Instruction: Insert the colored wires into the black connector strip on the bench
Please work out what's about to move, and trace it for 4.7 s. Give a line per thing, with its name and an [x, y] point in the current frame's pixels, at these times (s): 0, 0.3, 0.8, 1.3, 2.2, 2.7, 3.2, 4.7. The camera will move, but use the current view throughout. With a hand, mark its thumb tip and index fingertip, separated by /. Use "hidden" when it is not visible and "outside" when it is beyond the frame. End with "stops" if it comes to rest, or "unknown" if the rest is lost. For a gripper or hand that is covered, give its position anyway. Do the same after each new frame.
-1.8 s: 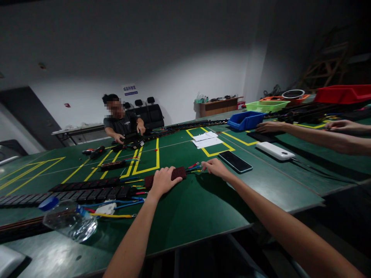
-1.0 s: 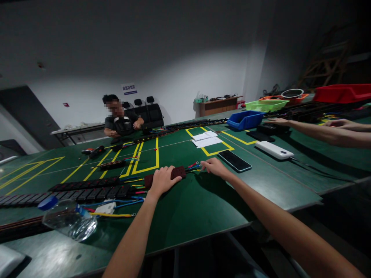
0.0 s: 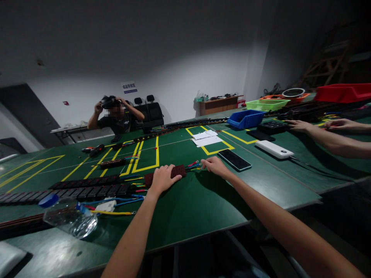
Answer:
left hand: [182, 175]/[174, 168] [181, 175]/[174, 168] [182, 175]/[174, 169] [180, 170]/[173, 164] [181, 170]/[175, 163] [180, 174]/[175, 163] [179, 172]/[174, 160] [175, 172]/[174, 159]
right hand: [202, 161]/[203, 169] [203, 161]/[203, 168] [202, 163]/[204, 170] [202, 159]/[203, 163] [201, 160]/[200, 163] stops

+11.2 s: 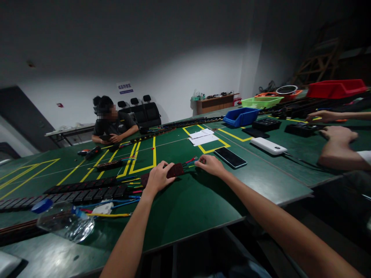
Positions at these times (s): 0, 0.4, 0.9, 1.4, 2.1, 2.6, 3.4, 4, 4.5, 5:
right hand: [196, 163]/[200, 164] [195, 162]/[200, 164] [195, 160]/[198, 163] [194, 161]/[198, 164] [195, 161]/[201, 164] [198, 156]/[198, 160] [196, 156]/[197, 158] [196, 161]/[201, 163] [196, 158]/[199, 163] [200, 156]/[200, 158]

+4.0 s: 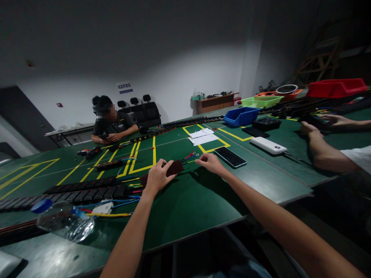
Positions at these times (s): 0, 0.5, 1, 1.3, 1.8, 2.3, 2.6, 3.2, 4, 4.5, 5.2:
right hand: [196, 160]/[200, 163] [196, 158]/[199, 162] [200, 155]/[200, 158] [198, 157]/[197, 159] [195, 160]/[199, 161] [199, 152]/[199, 156] [198, 152]/[199, 157] [196, 157]/[198, 159] stops

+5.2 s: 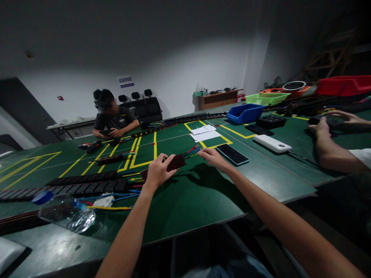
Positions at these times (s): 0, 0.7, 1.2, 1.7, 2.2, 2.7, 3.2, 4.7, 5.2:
dark red connector strip with colored wires: [168, 166] [168, 166] [169, 167] [168, 166] [167, 167] [168, 168] [168, 169] [170, 173] [171, 174]
left hand: [176, 168]/[174, 155] [176, 169]/[174, 155] [177, 170]/[174, 156] [176, 169]/[173, 156] [175, 170]/[172, 158] [176, 170]/[173, 157] [178, 174]/[175, 159] [182, 177]/[176, 167] [182, 176]/[178, 166]
right hand: [197, 152]/[199, 157] [198, 154]/[200, 157] [198, 154]/[200, 157] [197, 155]/[199, 158] [197, 155]/[198, 158] [197, 156]/[199, 158] [198, 158]/[199, 160] [202, 157]/[208, 165] [201, 163]/[207, 168]

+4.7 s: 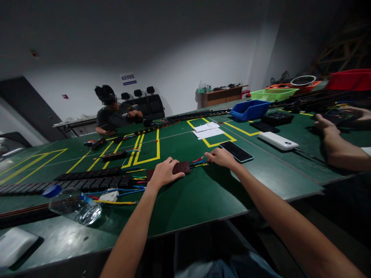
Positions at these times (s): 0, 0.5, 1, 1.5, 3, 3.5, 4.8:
right hand: [204, 154]/[210, 162] [203, 160]/[210, 165] [201, 162]/[203, 163] [200, 163]/[204, 165] [201, 157]/[199, 154] [201, 160]/[195, 160] [199, 157]/[200, 157]

